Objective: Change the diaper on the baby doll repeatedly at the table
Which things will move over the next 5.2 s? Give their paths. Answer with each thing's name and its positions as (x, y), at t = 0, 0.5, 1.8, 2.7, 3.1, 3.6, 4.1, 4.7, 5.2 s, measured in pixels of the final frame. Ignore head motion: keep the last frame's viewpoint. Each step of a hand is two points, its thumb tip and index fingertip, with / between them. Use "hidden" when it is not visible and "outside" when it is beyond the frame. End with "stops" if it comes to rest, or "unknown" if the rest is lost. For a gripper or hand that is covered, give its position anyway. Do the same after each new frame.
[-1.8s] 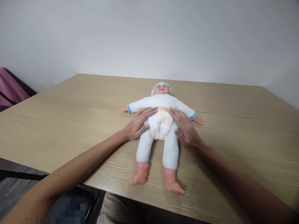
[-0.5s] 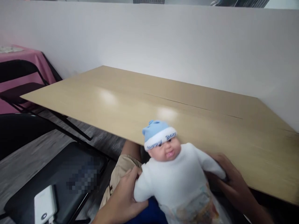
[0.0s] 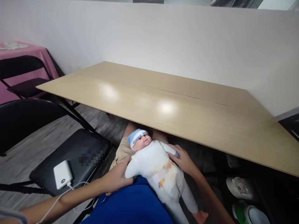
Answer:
baby doll in white outfit: (161, 171) (159, 162) (153, 156) (152, 153) (153, 155) stops
white diaper with orange print: (170, 180) (168, 168) (161, 163) (161, 161) (160, 162) (160, 160) (162, 162) (161, 164) (161, 161)
left hand: (133, 177)/(134, 164) (136, 167)/(133, 155) (147, 175)/(142, 168) (148, 176)/(145, 167) (148, 178)/(147, 167) (145, 171)/(148, 171) (147, 170)/(154, 168) (148, 173)/(150, 170) (147, 173)/(144, 171)
right hand: (169, 152)/(166, 146) (168, 146)/(164, 145) (153, 148)/(149, 147) (154, 146)/(151, 145) (155, 146)/(151, 146) (156, 143)/(152, 146) (160, 145)/(157, 148) stops

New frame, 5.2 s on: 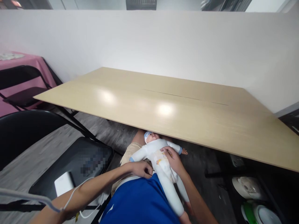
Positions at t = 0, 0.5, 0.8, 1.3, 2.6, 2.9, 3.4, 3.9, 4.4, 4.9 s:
left hand: (153, 181)/(149, 178) (152, 178)/(148, 170) (151, 173)/(149, 166) (152, 159)/(152, 166) (152, 157)/(151, 162) stops

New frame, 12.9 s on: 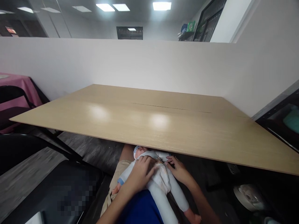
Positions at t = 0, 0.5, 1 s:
left hand: (156, 168)/(156, 163) (149, 166)/(150, 164) (149, 165)/(149, 164)
right hand: (166, 161)/(165, 160) (161, 159)/(161, 161) (161, 156)/(160, 154)

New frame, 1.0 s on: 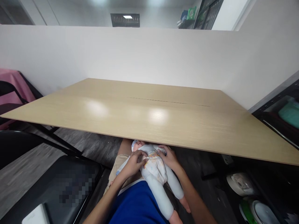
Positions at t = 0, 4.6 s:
baby doll in white outfit: (152, 162) (124, 176)
white diaper with orange print: (156, 168) (162, 170)
left hand: (146, 158)/(147, 157) (119, 200)/(115, 198)
right hand: (159, 150)/(158, 147) (163, 155)/(164, 154)

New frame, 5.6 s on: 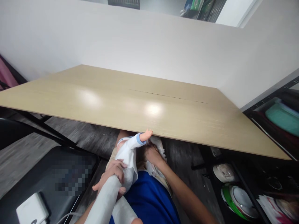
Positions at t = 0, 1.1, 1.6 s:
white diaper with orange print: (156, 156) (152, 161) (151, 160)
right hand: (146, 150)/(143, 147) (145, 142)/(148, 140) (148, 140)/(149, 137)

